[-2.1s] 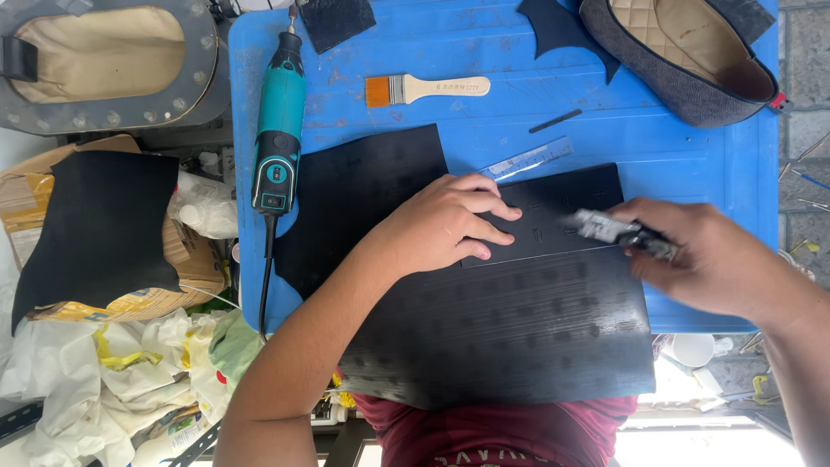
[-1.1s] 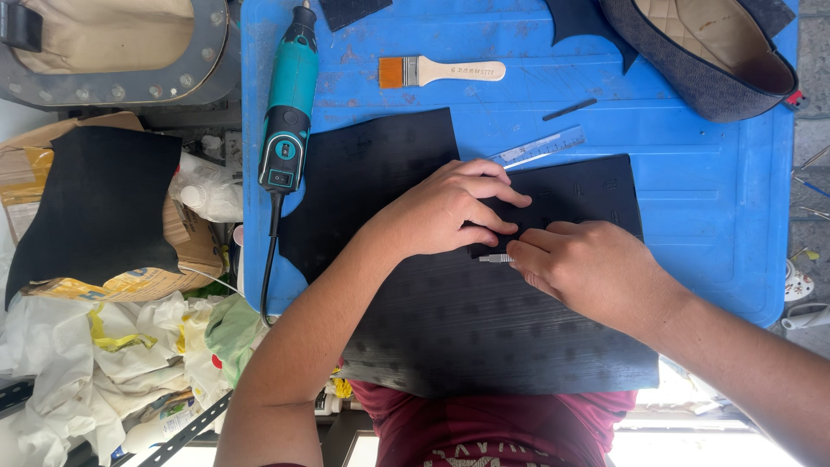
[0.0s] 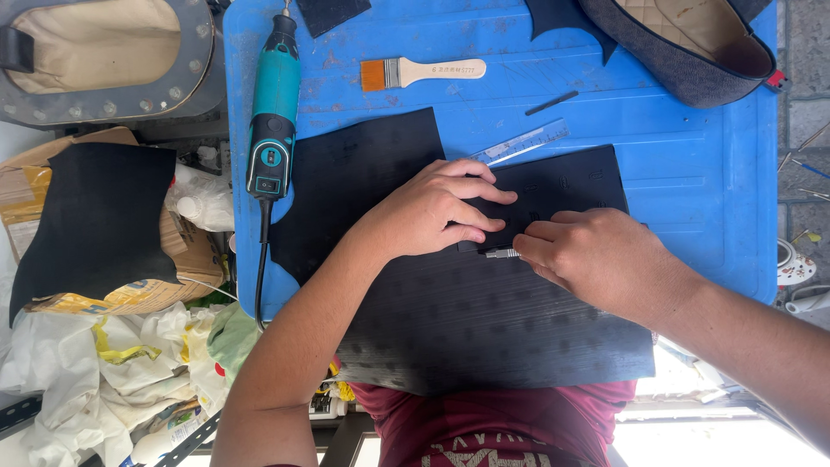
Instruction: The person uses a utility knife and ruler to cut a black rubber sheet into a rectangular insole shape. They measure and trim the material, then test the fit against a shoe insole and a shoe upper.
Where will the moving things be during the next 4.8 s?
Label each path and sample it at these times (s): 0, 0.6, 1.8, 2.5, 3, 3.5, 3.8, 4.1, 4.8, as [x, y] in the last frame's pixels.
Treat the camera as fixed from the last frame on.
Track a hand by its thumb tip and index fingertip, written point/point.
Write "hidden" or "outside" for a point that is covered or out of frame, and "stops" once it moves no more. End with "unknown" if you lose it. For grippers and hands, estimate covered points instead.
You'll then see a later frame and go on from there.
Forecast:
folding utility knife: [538, 250] [578, 245] [659, 234] [694, 235] [731, 230] [679, 239] [687, 236] [729, 172] [777, 223]
small rectangular black rubber piece: [542, 197] [542, 197] [542, 197] [542, 197] [542, 197] [504, 182] [347, 143] [379, 139] [373, 142]
large black rubber sheet: [462, 275] [462, 275] [462, 275] [462, 275] [462, 275] [473, 271] [492, 273] [537, 254] [537, 257]
right hand: [528, 266]/[524, 251] [560, 260]/[555, 242] [655, 247]/[641, 226] [689, 244]/[675, 224] [718, 238]/[721, 232] [623, 245]/[671, 229] [639, 247]/[672, 228] [683, 197]/[738, 178] [722, 228]/[738, 189]

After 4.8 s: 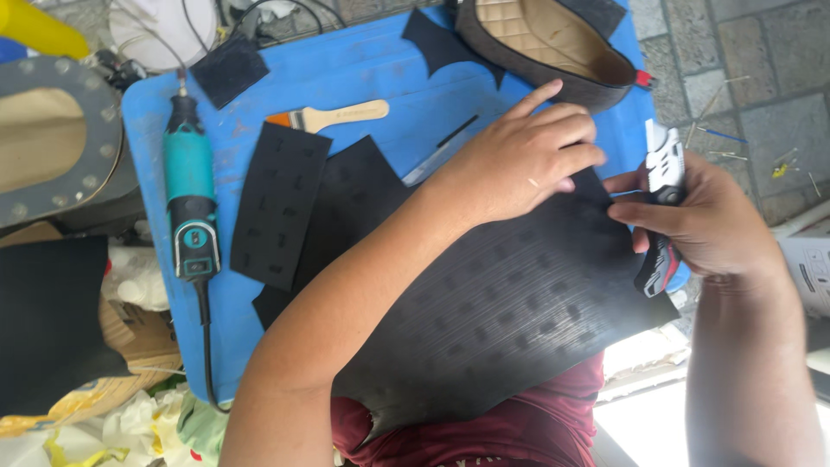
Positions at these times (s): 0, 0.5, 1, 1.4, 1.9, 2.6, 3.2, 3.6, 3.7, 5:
folding utility knife: [664, 201] [652, 197] [647, 195] [654, 195] [664, 217] [663, 211] [653, 223] [653, 220] [650, 216] [530, 257]
large black rubber sheet: [467, 275] [476, 270] [475, 265] [480, 263] [470, 284] [468, 274] [458, 278] [458, 279] [458, 279] [439, 290]
left hand: [571, 187]/[602, 158] [583, 201]/[603, 179] [583, 177]/[586, 180] [611, 242]/[580, 96] [588, 234]/[567, 168] [492, 301]/[422, 176] [477, 195]/[465, 185] [489, 333]/[445, 217] [486, 323]/[448, 217] [477, 297]/[449, 226]
right hand: [622, 214]/[626, 176] [603, 200]/[632, 175] [596, 196]/[619, 172] [603, 199]/[630, 177] [605, 219]/[652, 211] [611, 211]/[662, 208] [610, 230]/[642, 225] [612, 222]/[654, 222] [608, 218]/[644, 215] [509, 292]/[478, 268]

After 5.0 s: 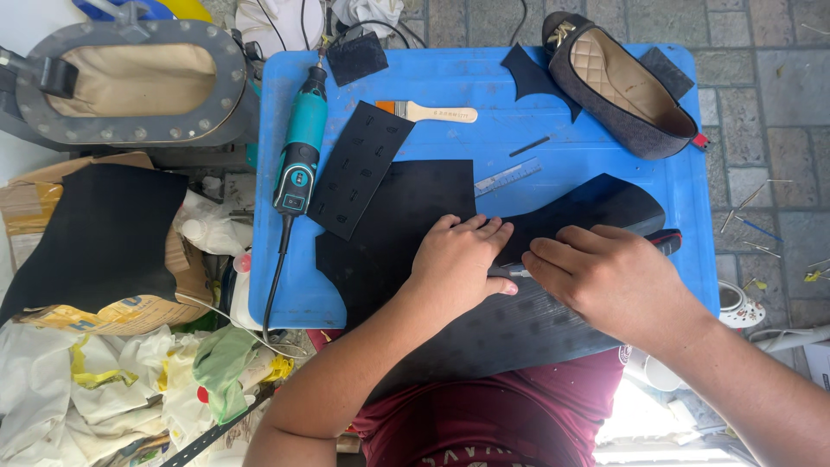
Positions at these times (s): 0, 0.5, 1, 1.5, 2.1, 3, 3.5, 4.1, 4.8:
folding utility knife: [586, 257] [583, 257] [586, 261] [600, 259] [622, 254] [627, 251] [643, 251] [656, 244] [671, 247]
right hand: [558, 285]/[536, 258] [553, 284]/[531, 258] [552, 286]/[534, 261] [568, 285]/[539, 256] [587, 277]/[561, 251] [589, 277]/[560, 250] [602, 274]/[573, 248] [615, 265]/[589, 243] [630, 265]/[601, 242]

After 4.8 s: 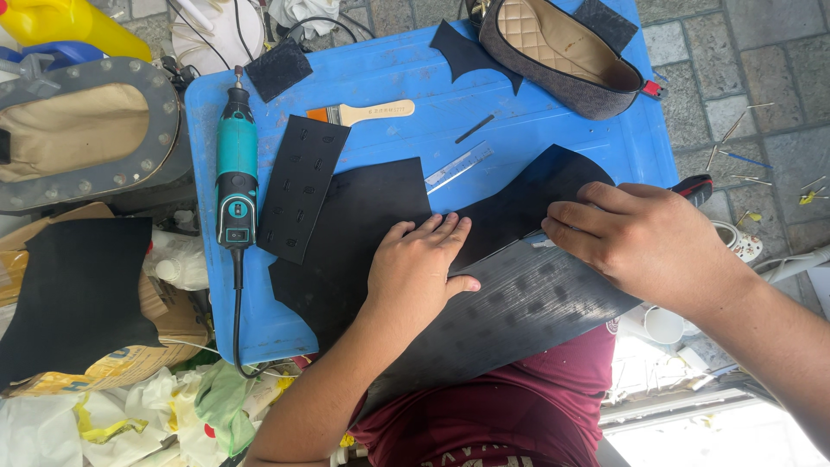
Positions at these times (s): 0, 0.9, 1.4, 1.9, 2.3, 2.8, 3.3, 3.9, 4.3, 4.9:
folding utility knife: [620, 217] [656, 214] [644, 229] [626, 227] [632, 225] [648, 215] [671, 212] [670, 213] [680, 206] [674, 227]
left hand: [481, 288]/[463, 220] [479, 294]/[484, 221] [530, 257]/[508, 222] [529, 259]/[510, 226] [527, 262]/[508, 228] stops
right hand: [584, 242]/[551, 223] [597, 240]/[604, 180] [605, 257]/[605, 224] [594, 257]/[562, 235] [599, 255]/[560, 230] [615, 252]/[580, 234] [631, 246]/[599, 220] [636, 245]/[602, 224] [645, 241]/[604, 214] [653, 231]/[654, 218]

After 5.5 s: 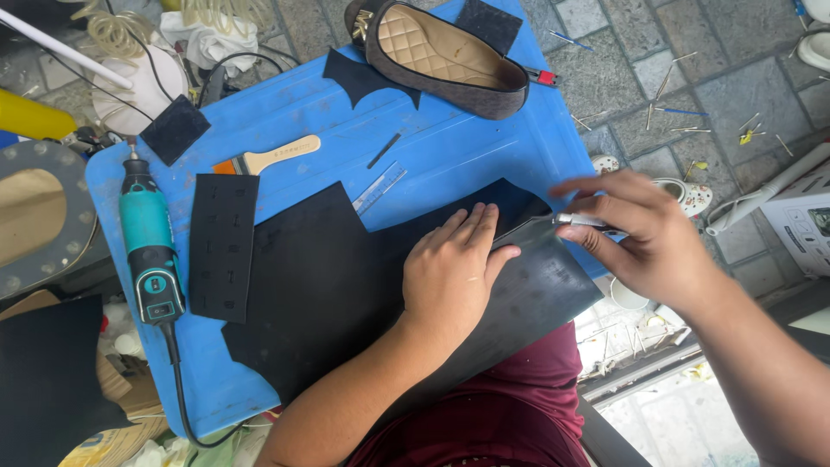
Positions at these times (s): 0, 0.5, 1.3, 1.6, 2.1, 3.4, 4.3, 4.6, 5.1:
folding utility knife: [594, 222] [610, 196] [628, 188] [621, 190] [603, 197] [642, 179] [638, 183] [633, 185] [668, 165]
left hand: [521, 246]/[491, 205] [516, 243]/[492, 212] [510, 242]/[490, 214] [512, 241]/[489, 214] [512, 243]/[488, 216] [510, 245]/[490, 224] stops
right hand: [564, 237]/[566, 216] [576, 235]/[551, 219] [589, 222]/[565, 208] [586, 225]/[559, 214] [569, 235]/[551, 221] [608, 216]/[578, 198] [611, 217]/[585, 199] [602, 219]/[580, 205] [632, 200]/[604, 185]

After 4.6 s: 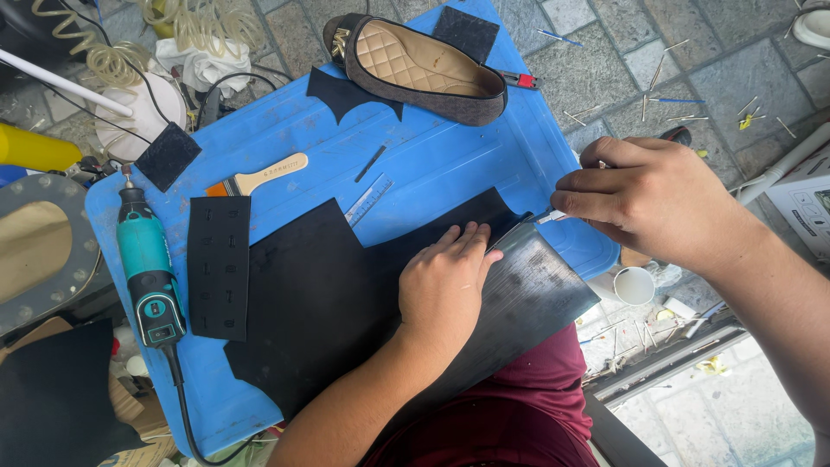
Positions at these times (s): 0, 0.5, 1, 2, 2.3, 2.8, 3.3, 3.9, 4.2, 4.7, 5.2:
folding utility knife: [612, 182] [644, 160] [575, 230] [538, 194] [422, 246] [391, 264] [391, 267] [401, 279] [412, 284] [427, 292] [441, 296]
large black rubber sheet: [402, 314] [400, 316] [418, 306] [416, 293] [406, 295] [398, 299] stops
left hand: [501, 249]/[482, 230] [500, 252]/[481, 229] [376, 256]/[366, 210] [373, 275]/[352, 208] [368, 271]/[344, 205] [365, 267]/[344, 212] [369, 263]/[345, 214] [369, 261]/[345, 218] stops
right hand: [585, 216]/[562, 204] [614, 196]/[586, 183] [534, 211]/[535, 206] [504, 209]/[539, 176] [408, 243]/[419, 237] [364, 244]/[383, 241] [368, 246]/[390, 251] [379, 262]/[401, 261] [391, 269]/[413, 271] [406, 284]/[426, 283] [424, 294]/[439, 286]

